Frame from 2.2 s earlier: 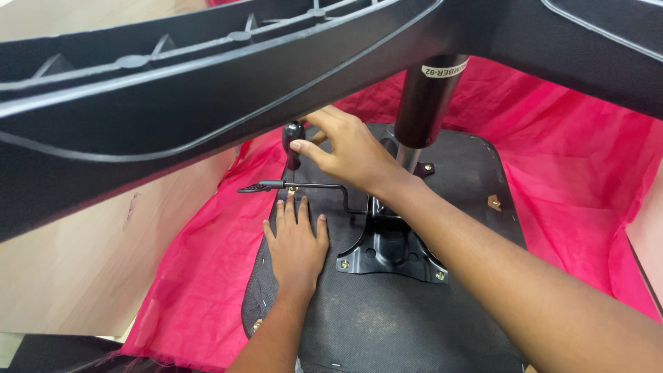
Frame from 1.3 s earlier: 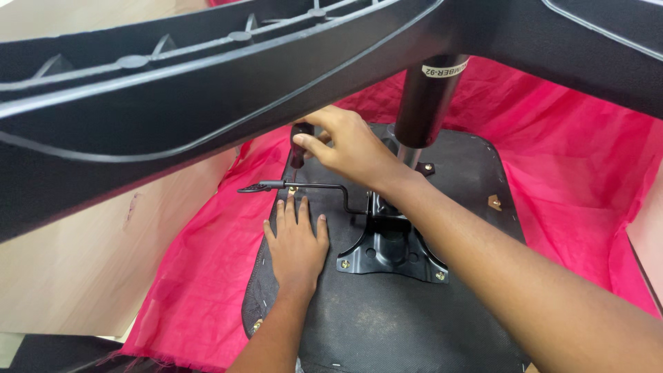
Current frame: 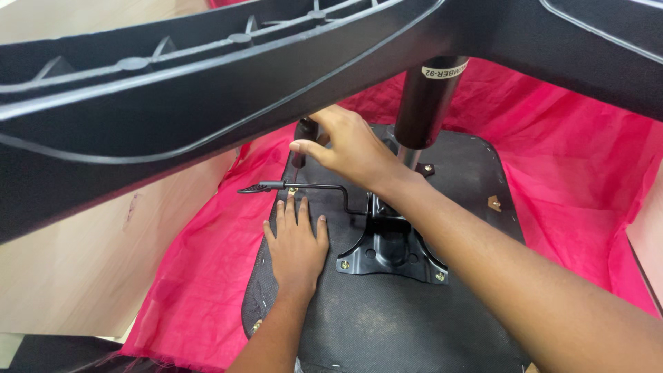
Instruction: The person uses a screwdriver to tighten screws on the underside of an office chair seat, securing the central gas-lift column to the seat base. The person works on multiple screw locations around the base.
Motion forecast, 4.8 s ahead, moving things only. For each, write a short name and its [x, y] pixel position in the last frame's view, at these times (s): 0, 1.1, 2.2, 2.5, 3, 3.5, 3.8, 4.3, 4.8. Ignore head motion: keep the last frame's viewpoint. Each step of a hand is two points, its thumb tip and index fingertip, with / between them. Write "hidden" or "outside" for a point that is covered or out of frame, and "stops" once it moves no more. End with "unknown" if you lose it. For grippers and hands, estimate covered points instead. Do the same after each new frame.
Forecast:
right hand: [296, 147]/[297, 109] [298, 151]/[291, 118] [327, 138]/[314, 117] [312, 144]/[322, 123] [299, 149]/[314, 120] [301, 142]/[306, 115] [311, 145]/[302, 120] [309, 141]/[304, 120] [307, 141]/[301, 114]

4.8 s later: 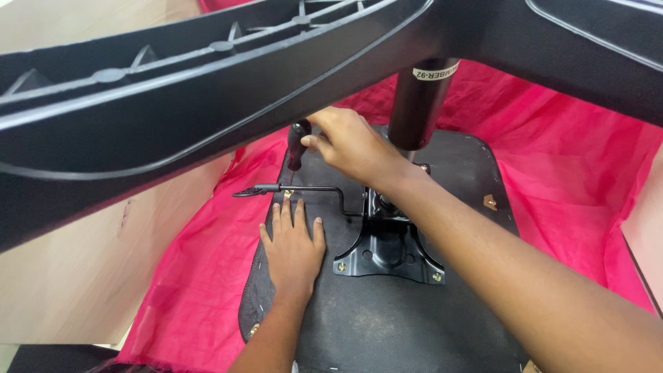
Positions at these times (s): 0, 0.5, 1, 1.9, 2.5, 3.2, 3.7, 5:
right hand: [301, 141]/[295, 114] [298, 141]/[288, 117] [288, 139]/[304, 114] [302, 145]/[303, 120] [302, 145]/[301, 117] [285, 136]/[287, 120] [298, 133]/[305, 124] [287, 140]/[299, 122]

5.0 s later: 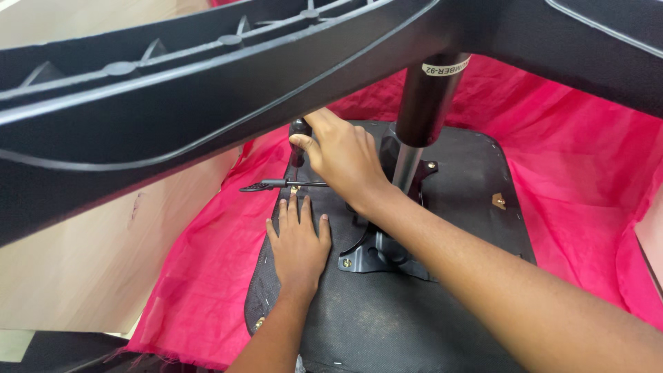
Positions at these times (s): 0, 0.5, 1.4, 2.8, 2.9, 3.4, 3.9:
black-handled screwdriver: [297, 155] [316, 182] [498, 251] [463, 231] stops
left hand: [323, 216]/[302, 197] [322, 217]/[302, 198] [368, 269]/[348, 228] [391, 281]/[369, 232] stops
right hand: [293, 138]/[305, 121] [321, 203]/[328, 168] [509, 294]/[548, 293] [420, 287]/[427, 253] stops

